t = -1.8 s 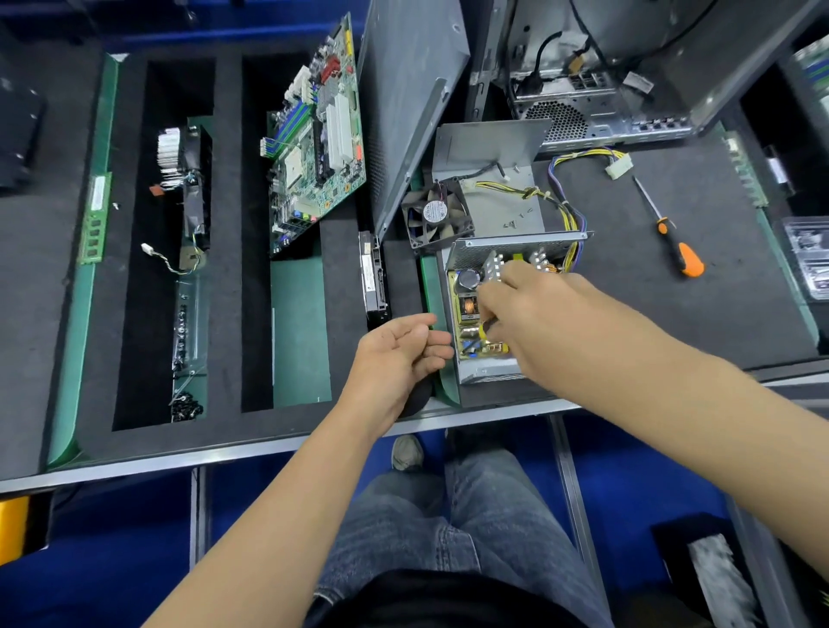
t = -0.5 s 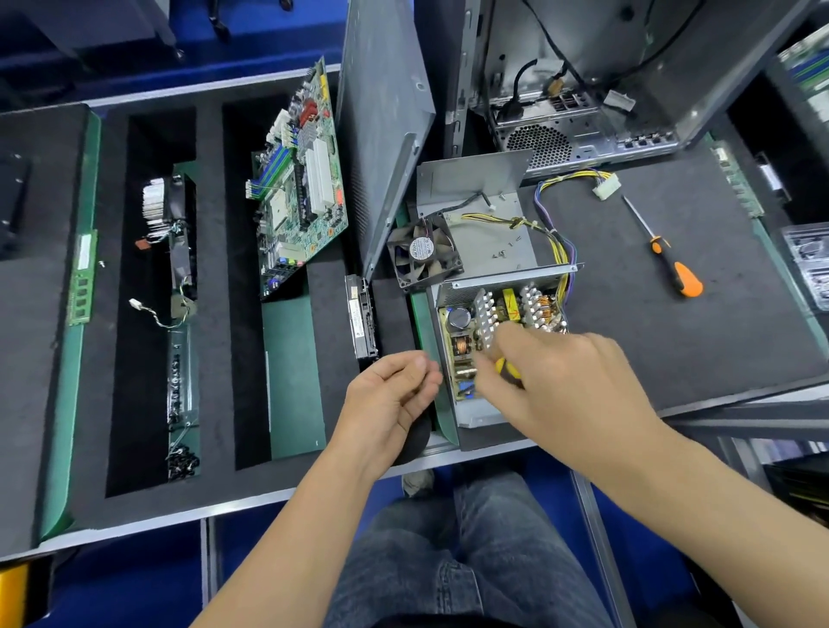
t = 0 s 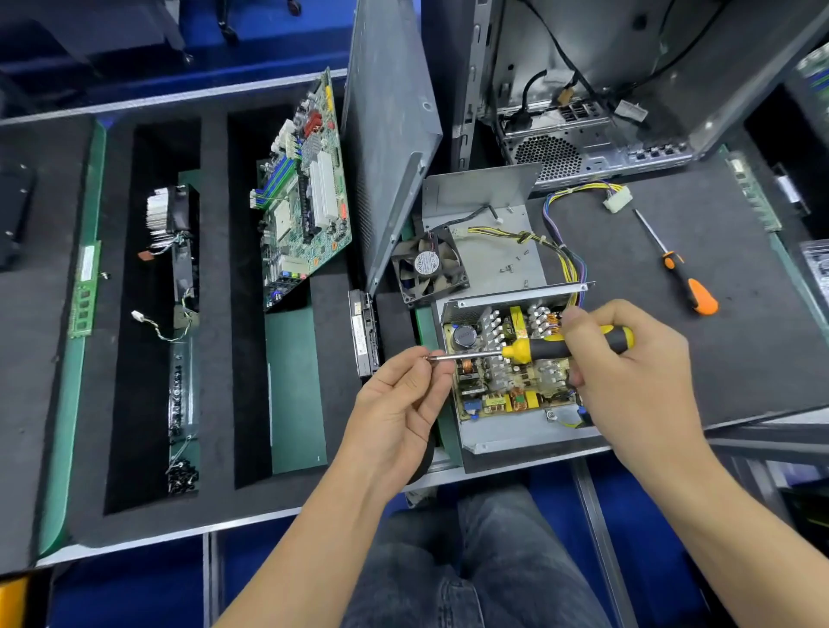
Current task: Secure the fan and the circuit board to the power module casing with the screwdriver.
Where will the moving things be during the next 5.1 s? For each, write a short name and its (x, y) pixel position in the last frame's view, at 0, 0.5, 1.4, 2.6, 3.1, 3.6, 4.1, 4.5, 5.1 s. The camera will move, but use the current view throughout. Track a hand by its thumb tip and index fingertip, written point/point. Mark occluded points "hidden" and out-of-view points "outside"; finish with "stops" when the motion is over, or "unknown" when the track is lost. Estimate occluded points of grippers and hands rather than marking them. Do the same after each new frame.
yellow and black screwdriver: (531, 350) (524, 341) (529, 310) (488, 296) (475, 302) (466, 299) hidden hidden hidden
small silver screw: (429, 359) (427, 350) (438, 330) hidden hidden hidden hidden hidden hidden
left hand: (428, 368)/(431, 355) (424, 358)/(431, 346) (437, 339)/(440, 323) (472, 355)/(441, 317) (473, 354)/(441, 314) (471, 353)/(448, 327) (471, 350)/(440, 313) (470, 351)/(446, 317) (471, 351)/(443, 319)
right hand: (572, 308)/(574, 352) (562, 302)/(563, 343) (539, 296)/(539, 297) (469, 303)/(485, 296) (459, 311)/(472, 298) (458, 301)/(470, 294) (455, 289)/(454, 282) (453, 307)/(452, 279) (487, 300)/(459, 290)

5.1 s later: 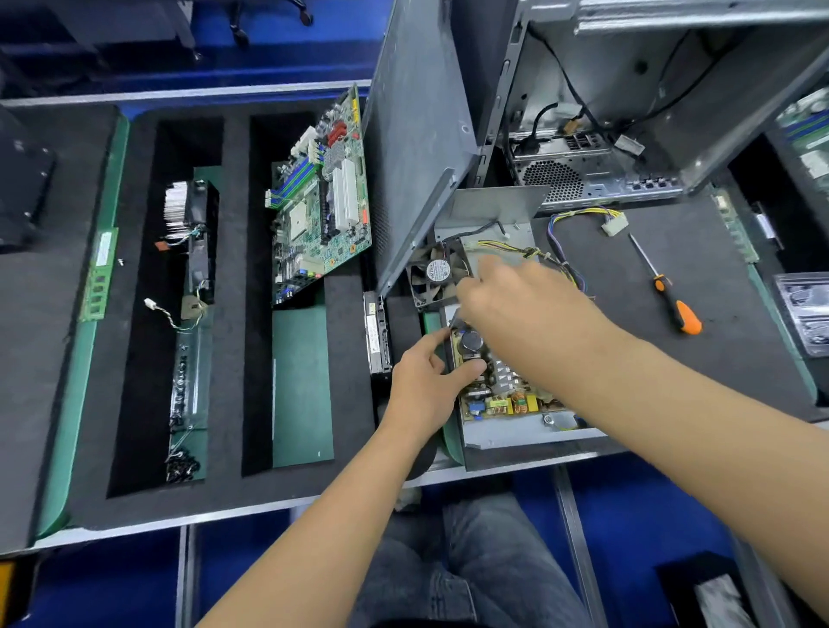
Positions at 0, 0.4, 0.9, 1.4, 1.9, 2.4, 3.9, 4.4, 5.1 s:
yellow and black screwdriver: hidden (471, 314) (575, 316) (572, 341) (573, 363) (570, 368) (590, 348) (617, 343) (629, 336)
small silver screw: hidden hidden hidden (468, 334) (478, 345) (478, 351) (490, 350) (511, 342) (531, 359)
left hand: (477, 356)/(450, 324) (444, 354)/(439, 336) (431, 329)/(448, 351) (462, 343)/(468, 337) (470, 344)/(487, 343) (470, 349)/(486, 350) (507, 359)/(520, 345) (499, 345)/(517, 339) (527, 365)/(533, 352)
right hand: (500, 307)/(475, 296) (501, 302)/(474, 294) (596, 316)/(589, 319) (610, 340)/(581, 333) (601, 359)/(586, 365) (591, 363)/(586, 371) (610, 315)/(624, 354) (643, 310)/(651, 349) (627, 301)/(639, 336)

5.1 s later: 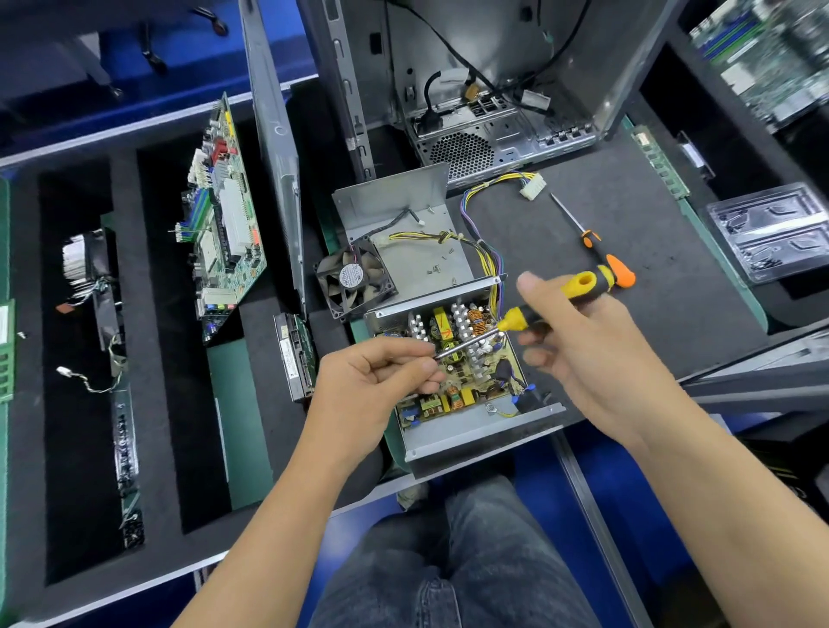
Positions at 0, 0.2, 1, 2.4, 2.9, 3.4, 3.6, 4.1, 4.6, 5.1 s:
yellow and black screwdriver: (525, 315) (527, 310) (621, 318) (563, 343) (551, 360) (557, 355) (549, 358) (556, 361) (556, 368) (556, 374)
small silver screw: (435, 357) (447, 350) (532, 354) hidden hidden hidden hidden hidden hidden hidden
left hand: (432, 365)/(436, 350) (445, 361)/(449, 341) (414, 326)/(438, 313) (413, 330)/(439, 316) (414, 330)/(442, 317) (416, 328)/(443, 315) (416, 329)/(442, 316) (417, 327)/(442, 314) (416, 325)/(420, 322) (440, 331)/(452, 332)
right hand: (518, 276)/(533, 313) (524, 288)/(525, 297) (616, 295)/(612, 314) (555, 343)/(548, 318) (560, 364)/(573, 354) (555, 355)/(559, 342) (578, 349)/(574, 346) (541, 352)/(583, 351) (597, 402)/(602, 367) (532, 372)/(564, 354)

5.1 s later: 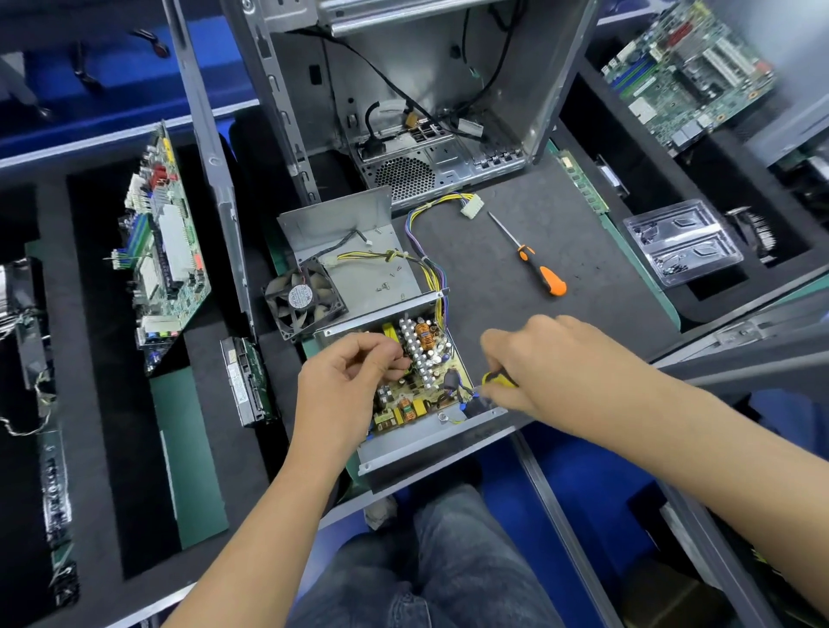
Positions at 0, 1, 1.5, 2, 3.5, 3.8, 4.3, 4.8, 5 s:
yellow and black screwdriver: (495, 379) (514, 306) (506, 306) (503, 308) (527, 286) (512, 290) (505, 292) (509, 286) (517, 287)
small silver screw: hidden (397, 341) (412, 339) (412, 345) (461, 301) (455, 304) (454, 305) (457, 297) (461, 298)
left hand: (388, 346)/(398, 346) (392, 349)/(402, 335) (404, 349)/(409, 333) (407, 351)/(403, 329) (463, 319)/(422, 301) (462, 317)/(421, 300) (456, 319)/(419, 301) stops
right hand: (474, 379)/(500, 360) (537, 261)/(524, 286) (528, 259)/(521, 290) (525, 258)/(531, 302) (542, 255)/(549, 290) (520, 262)/(530, 295) (512, 265)/(517, 297) (515, 260)/(525, 288) (527, 260)/(535, 291)

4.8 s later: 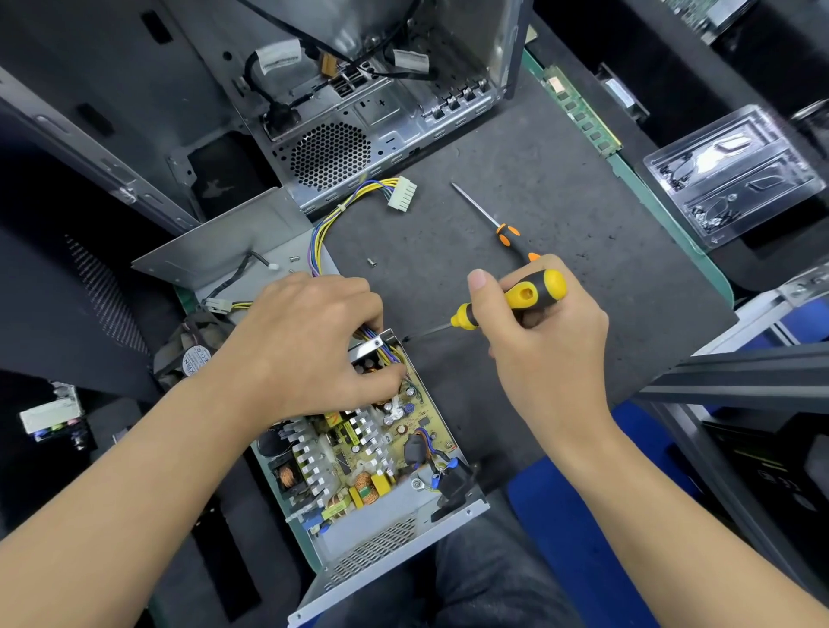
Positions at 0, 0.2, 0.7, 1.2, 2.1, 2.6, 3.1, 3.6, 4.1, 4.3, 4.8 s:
yellow and black screwdriver: (477, 312) (489, 311) (549, 289) (550, 272) (538, 282) (542, 282) (477, 319) (461, 321) (458, 318) (449, 312) (409, 301)
small silver screw: (403, 341) (411, 339) (425, 310) (410, 296) (390, 316) (400, 307) (405, 344) (400, 347) (400, 347) hidden hidden
left hand: (404, 365)/(360, 342) (400, 366)/(362, 342) (437, 358)/(428, 271) (422, 305)/(415, 278) (408, 320)/(397, 277) (412, 358)/(386, 264) (404, 376)/(373, 331) (403, 377)/(371, 333) (404, 379)/(371, 332) (402, 378)/(372, 329) (403, 372)/(371, 331)
right hand: (480, 272)/(501, 311) (498, 269)/(516, 312) (575, 240)/(575, 276) (581, 214)/(583, 263) (579, 198)/(560, 269) (587, 203)/(561, 278) (476, 276)/(514, 323) (458, 276)/(495, 321) (445, 273)/(490, 316) (413, 284)/(472, 311) (374, 308)/(387, 270)

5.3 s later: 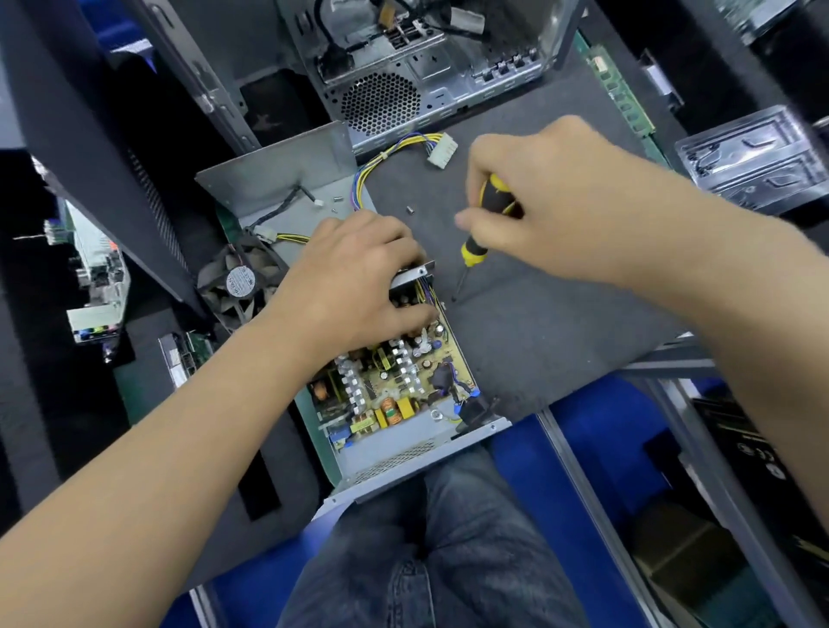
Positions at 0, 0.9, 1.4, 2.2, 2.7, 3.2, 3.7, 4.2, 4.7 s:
yellow and black screwdriver: (475, 247) (520, 294) stops
left hand: (436, 310)/(413, 259) (403, 291)/(414, 273) (412, 305)/(411, 284) (412, 304)/(411, 284) (409, 305)/(414, 285) (404, 301)/(419, 282) (399, 307)/(423, 276) (434, 269)/(412, 240) (460, 274)/(463, 271)
right hand: (451, 208)/(472, 199) (462, 309)/(453, 294) (450, 298)/(445, 304) (435, 295)/(429, 296) (432, 298)/(429, 298) (435, 304)/(429, 296) (465, 294)/(462, 297) (471, 301)/(473, 299) (462, 275)/(461, 301)

